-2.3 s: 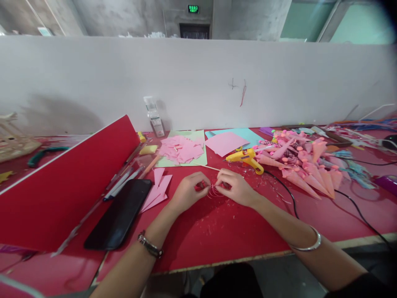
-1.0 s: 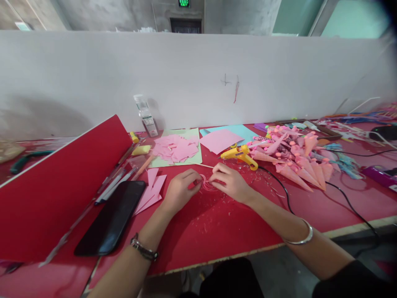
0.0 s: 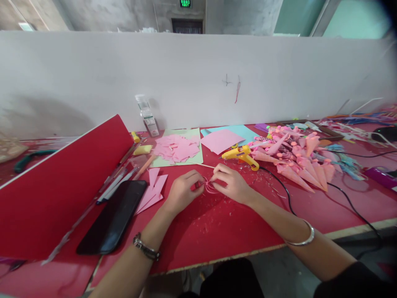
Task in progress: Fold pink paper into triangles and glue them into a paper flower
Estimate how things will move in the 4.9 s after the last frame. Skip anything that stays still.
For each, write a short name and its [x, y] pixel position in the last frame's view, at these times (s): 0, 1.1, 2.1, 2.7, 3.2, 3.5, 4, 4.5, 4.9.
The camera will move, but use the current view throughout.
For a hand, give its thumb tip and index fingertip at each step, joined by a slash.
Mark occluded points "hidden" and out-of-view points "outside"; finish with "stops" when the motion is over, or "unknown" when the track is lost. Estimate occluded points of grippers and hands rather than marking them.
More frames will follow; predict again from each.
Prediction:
left hand: [202, 185]/[204, 186] [203, 184]/[206, 186] [203, 182]/[206, 180] [204, 184]/[208, 184] [204, 185]/[208, 186] [211, 195]/[206, 170] [206, 192]/[210, 168] [206, 190]/[205, 163] [208, 194]/[207, 167]
right hand: [213, 184]/[212, 185] [213, 182]/[214, 186] [213, 182]/[211, 182] [212, 183]/[211, 185] [212, 183]/[212, 186] [213, 182]/[211, 184] [211, 186]/[206, 187] [208, 189]/[203, 172] [207, 194]/[199, 178]

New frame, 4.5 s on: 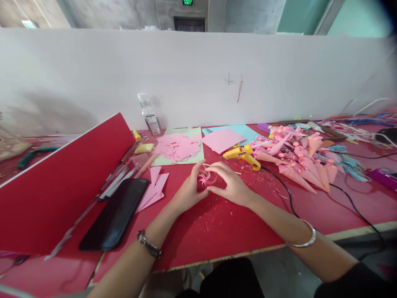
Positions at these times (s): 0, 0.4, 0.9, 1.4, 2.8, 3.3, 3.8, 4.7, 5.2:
pink paper cone: [155, 173] [155, 173] [155, 173] [155, 173] [178, 152] [170, 151] [192, 162] [189, 171] [188, 169]
yellow hot glue gun: [242, 153] [242, 153] [242, 153] [242, 153] [241, 153] [241, 141] [240, 143] [222, 160] [221, 160]
left hand: [208, 189]/[206, 162] [209, 193]/[209, 166] [210, 190]/[211, 181] [207, 190]/[203, 176] [177, 159]/[177, 163] [172, 157]/[178, 168] [191, 171]/[192, 171] [185, 174]/[191, 167] [184, 173]/[189, 168]
right hand: [210, 188]/[205, 171] [208, 192]/[200, 177] [209, 190]/[203, 176] [208, 190]/[204, 173] [245, 163]/[249, 157] [243, 152]/[243, 147] [232, 158]/[240, 157] [219, 170]/[227, 161] [225, 169]/[226, 165]

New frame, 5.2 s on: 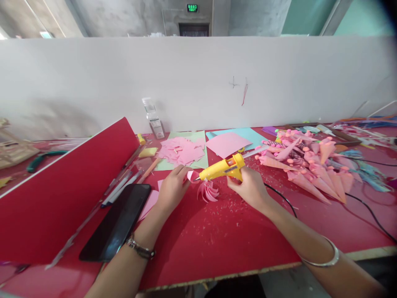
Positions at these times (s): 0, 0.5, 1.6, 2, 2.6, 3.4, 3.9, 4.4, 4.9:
left hand: [187, 179]/[193, 174] [189, 177]/[192, 172] [191, 180]/[193, 175] [188, 181]/[188, 181] [187, 181]/[185, 186] [191, 182]/[184, 191] [192, 182]/[185, 193] stops
right hand: [230, 176]/[232, 171] [234, 175]/[233, 172] [226, 178]/[232, 162] [231, 176]/[230, 163] [237, 173]/[234, 165] [231, 174]/[236, 166] [235, 173]/[235, 166] [236, 173]/[234, 166] [236, 174]/[231, 165]

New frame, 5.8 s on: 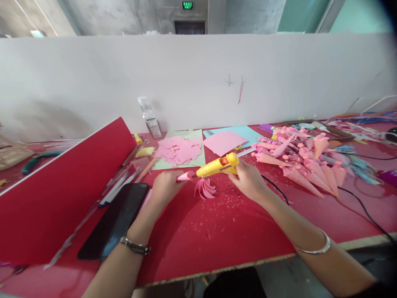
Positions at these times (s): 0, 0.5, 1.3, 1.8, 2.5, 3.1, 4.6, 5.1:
yellow hot glue gun: [221, 165] [237, 152] [236, 156] stops
left hand: [186, 178]/[179, 186] [186, 175]/[182, 176] [188, 178]/[187, 180] [188, 179]/[181, 184] [197, 183]/[197, 165] [207, 193]/[211, 186] [217, 205]/[209, 190] [214, 195]/[207, 187]
right hand: [232, 171]/[226, 159] [239, 162]/[241, 155] [246, 173]/[253, 175] [210, 182]/[202, 174] [215, 179]/[211, 180] [209, 191]/[206, 179] [216, 190]/[211, 191] [216, 187]/[207, 182]

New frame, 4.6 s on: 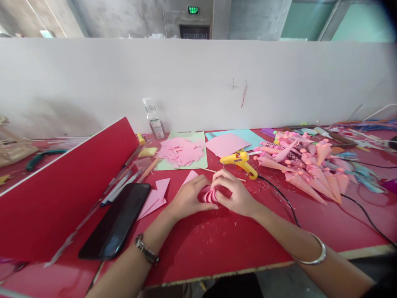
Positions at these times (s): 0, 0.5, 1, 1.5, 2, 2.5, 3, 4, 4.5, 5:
left hand: [220, 208]/[212, 192] [217, 198]/[209, 190] [217, 200]/[212, 187] [215, 198]/[211, 189] [214, 199]/[213, 186] [216, 202]/[217, 177] [212, 204]/[215, 194] [210, 194]/[214, 174] [211, 189]/[215, 181] [213, 203]/[214, 201]
right hand: [218, 192]/[214, 193] [219, 189]/[211, 184] [212, 192]/[211, 186] [211, 192]/[212, 190] [210, 197]/[210, 185] [208, 201]/[204, 195] [215, 203]/[208, 200] [212, 192]/[206, 185] [211, 196]/[209, 192] [210, 201]/[207, 201]

